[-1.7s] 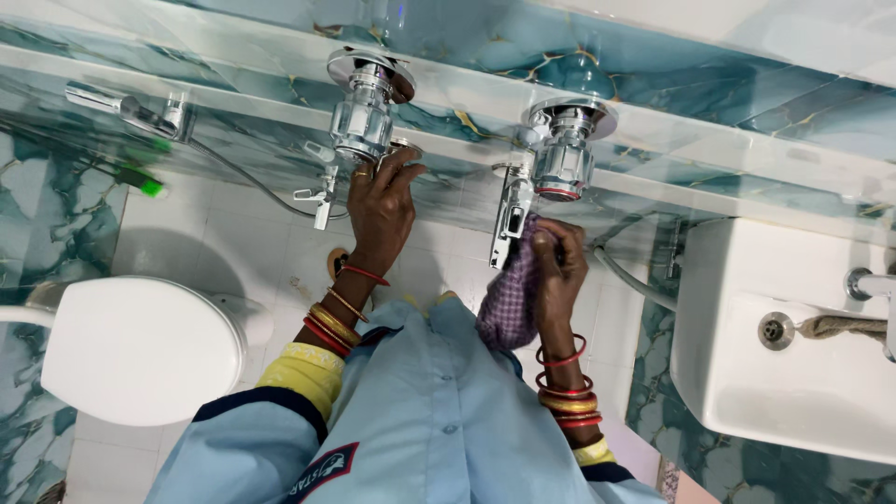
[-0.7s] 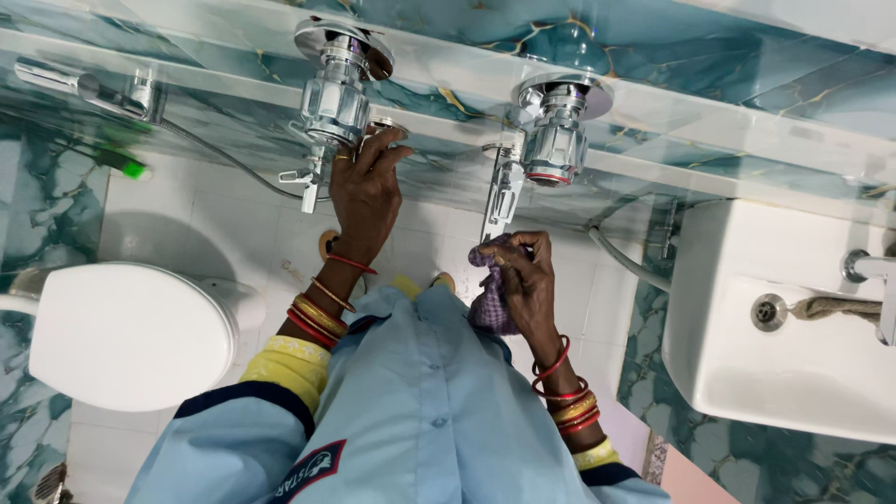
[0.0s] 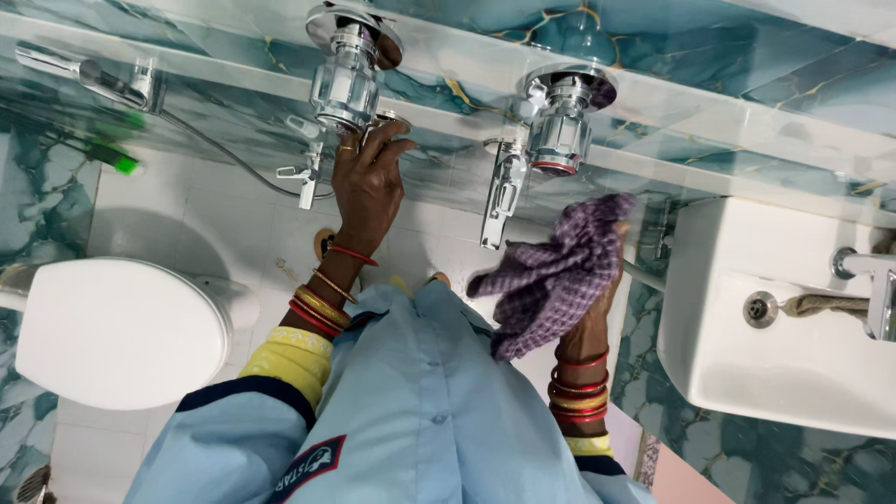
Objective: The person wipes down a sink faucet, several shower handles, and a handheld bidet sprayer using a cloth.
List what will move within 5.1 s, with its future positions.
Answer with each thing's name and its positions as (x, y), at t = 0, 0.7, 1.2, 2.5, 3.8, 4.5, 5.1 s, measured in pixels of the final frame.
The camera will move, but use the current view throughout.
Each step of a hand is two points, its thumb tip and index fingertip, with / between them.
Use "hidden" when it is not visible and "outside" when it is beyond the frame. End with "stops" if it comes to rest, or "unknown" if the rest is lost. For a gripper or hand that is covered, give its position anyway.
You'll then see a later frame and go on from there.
purple checkered cloth: (554, 277) (527, 217) (496, 227) (490, 239) (502, 212) (489, 235) (491, 219)
right hand: (581, 231)/(568, 216) (531, 218)/(567, 205) (503, 219)/(533, 202) (484, 214)/(544, 205) (517, 198)/(567, 186) (492, 201)/(550, 201) (497, 189)/(565, 189)

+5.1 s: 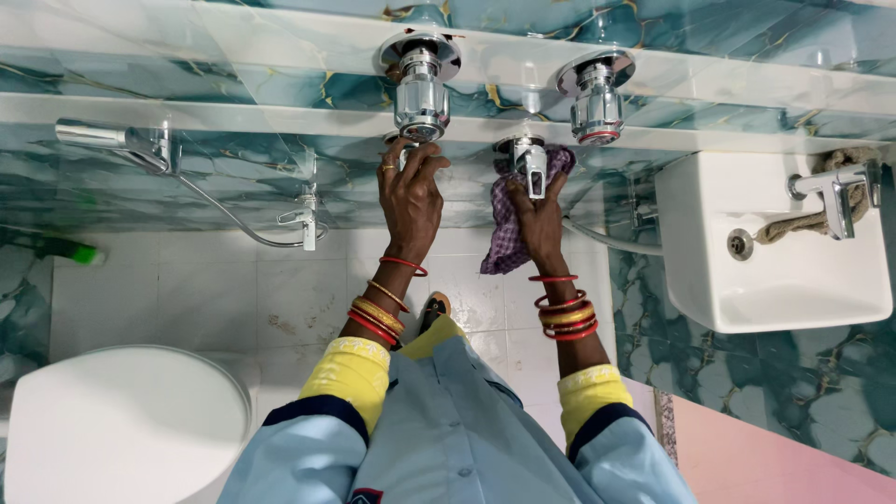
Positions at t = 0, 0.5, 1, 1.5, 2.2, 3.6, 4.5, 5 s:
purple checkered cloth: (510, 213) (512, 209) (514, 217) (511, 241) (512, 220) (522, 173) (532, 170) (532, 263)
left hand: (427, 171)/(440, 164) (425, 170)/(439, 162) (423, 171)/(438, 164) (424, 170)/(439, 165) (424, 169)/(439, 164) (428, 169)/(439, 165) (431, 165)/(442, 164) (492, 262)/(489, 235)
right hand: (513, 183)/(567, 174) (509, 179)/(564, 159) (508, 195)/(554, 164) (509, 214)/(556, 190) (506, 187)/(553, 163) (523, 180)/(538, 156) (546, 169)/(552, 134) (528, 268)/(537, 236)

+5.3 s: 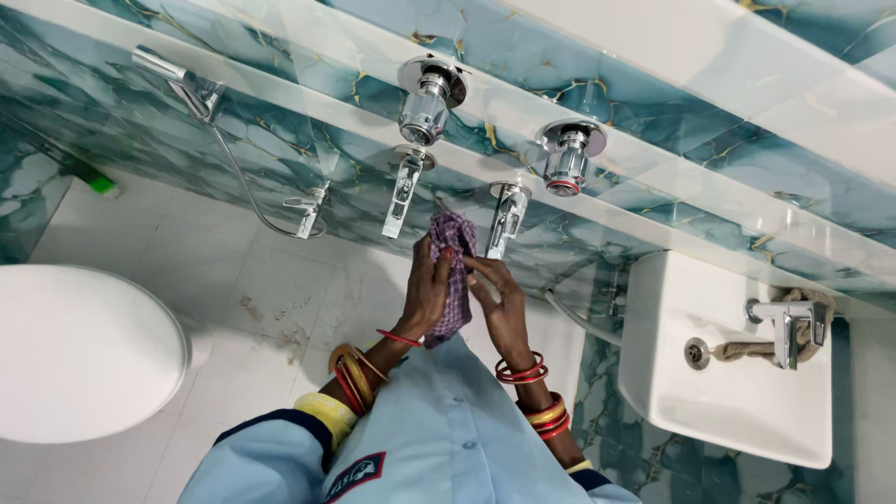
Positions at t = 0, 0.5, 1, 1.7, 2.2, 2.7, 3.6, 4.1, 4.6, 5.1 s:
purple checkered cloth: (451, 272) (485, 261) (473, 283) (410, 224) (399, 200) (398, 197) (399, 215) (399, 216) (401, 216) (365, 236)
left hand: (450, 256)/(441, 233) (484, 228)/(487, 207) (478, 239)/(480, 223) (414, 227)/(405, 205) (408, 164)/(404, 148) (410, 167)/(410, 150) (403, 188)/(399, 172) (404, 186)/(401, 172) (405, 190)/(401, 176) (373, 202)/(370, 187)
right hand: (476, 283)/(478, 258) (496, 268)/(507, 245) stops

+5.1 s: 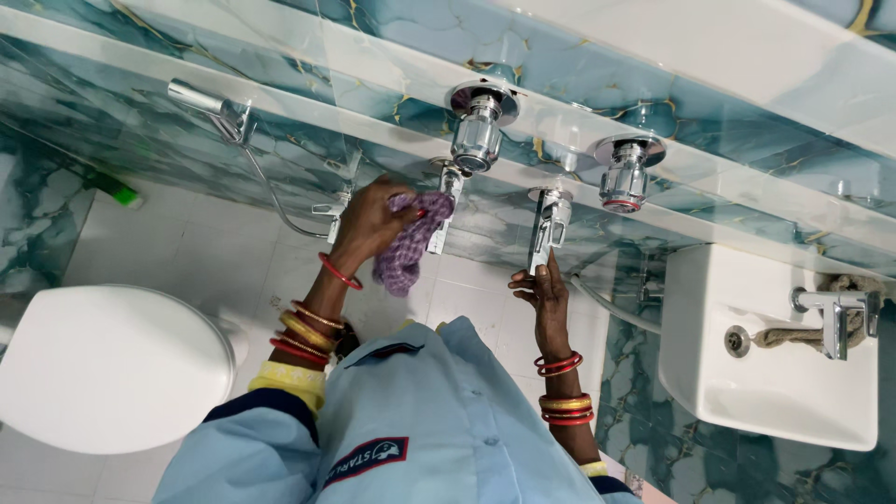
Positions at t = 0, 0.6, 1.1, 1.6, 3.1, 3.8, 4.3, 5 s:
purple checkered cloth: (410, 241) (431, 238) (433, 246) (431, 244) (420, 256) (412, 290) (452, 276) (448, 256)
left hand: (419, 207)/(414, 191) (448, 212)/(435, 200) (449, 212)/(433, 201) (441, 219)/(432, 203) (426, 223)/(420, 211) (422, 257)/(419, 250) (416, 252)/(413, 237) (424, 238)/(420, 216)
right hand: (543, 268)/(546, 245) (541, 267)/(545, 244) (542, 268)/(546, 246) (541, 267)/(545, 246) (545, 267)/(549, 244) (515, 282)/(513, 268) (465, 262)/(477, 241) (450, 250)/(459, 214)

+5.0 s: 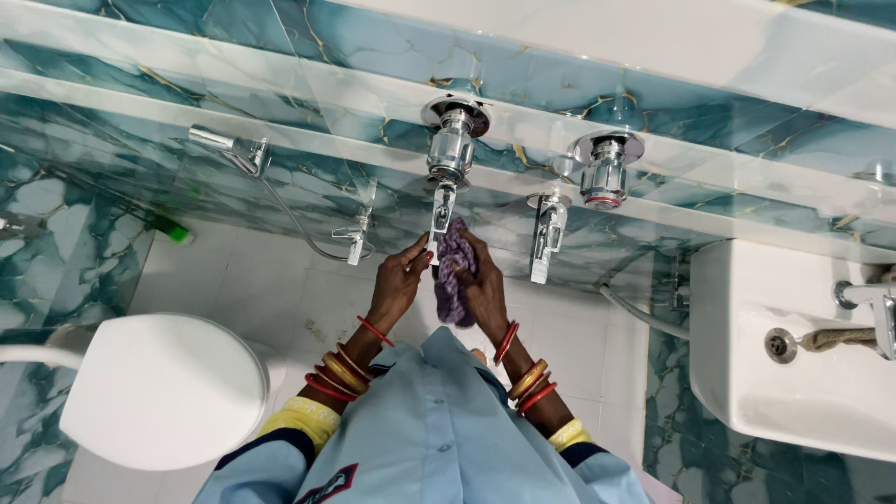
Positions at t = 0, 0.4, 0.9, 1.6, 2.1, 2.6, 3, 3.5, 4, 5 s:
purple checkered cloth: (454, 272) (464, 232) (457, 248) (452, 228) (449, 256) (443, 268) (437, 294) (438, 294) (434, 289) (457, 312)
left hand: (431, 255)/(428, 235) (432, 255)/(430, 235) (430, 260)/(428, 239) (426, 255)/(425, 235) (428, 257)/(426, 238) (423, 251)/(426, 237) (403, 252)/(415, 247) (353, 289)/(360, 284) (344, 389)/(344, 373) (348, 308)/(355, 300)
right hand: (455, 265)/(462, 229) (469, 242)/(462, 198) (461, 238)/(461, 199) (451, 230)/(457, 193) (444, 235)/(455, 203) (440, 231)/(461, 203) (423, 243)/(453, 228) (421, 254)/(450, 241) (425, 257)/(442, 233) (466, 285)/(478, 261)

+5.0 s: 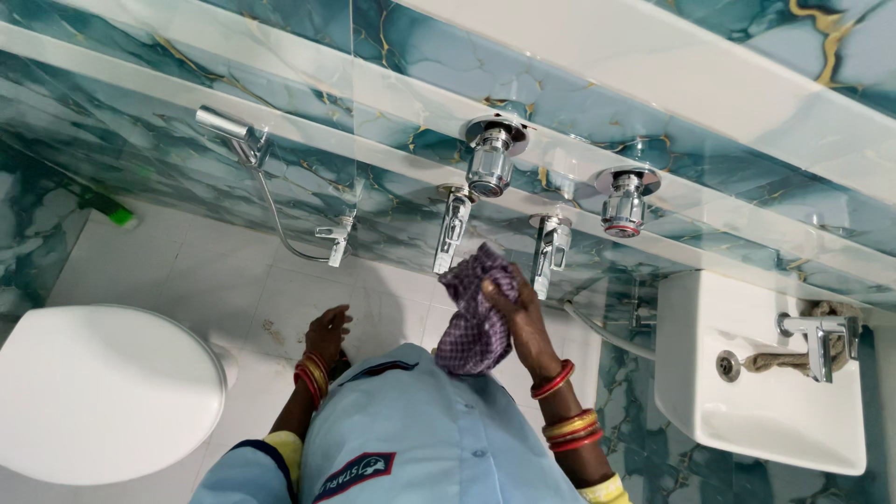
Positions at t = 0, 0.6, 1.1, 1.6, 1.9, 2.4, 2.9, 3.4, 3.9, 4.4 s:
purple checkered cloth: (473, 314) (501, 203) (504, 189) (493, 180) (499, 192) (497, 195) (494, 220) (483, 218) (483, 185) (479, 202)
left hand: (344, 303)/(350, 296) (493, 193)/(488, 138) (490, 187)/(488, 138) (485, 185)/(477, 136) (484, 191)/(478, 146) (485, 192)/(477, 142) (490, 192)/(482, 138) (482, 189)/(478, 137) stops
right hand: (487, 288)/(494, 265) (525, 206)/(513, 156) (531, 189)/(517, 127) (510, 182)/(495, 142) (509, 175)/(491, 136) (517, 177)/(508, 143) (512, 186)/(521, 181) (513, 218)/(509, 174) (493, 190)/(484, 152) (493, 189)/(495, 153)

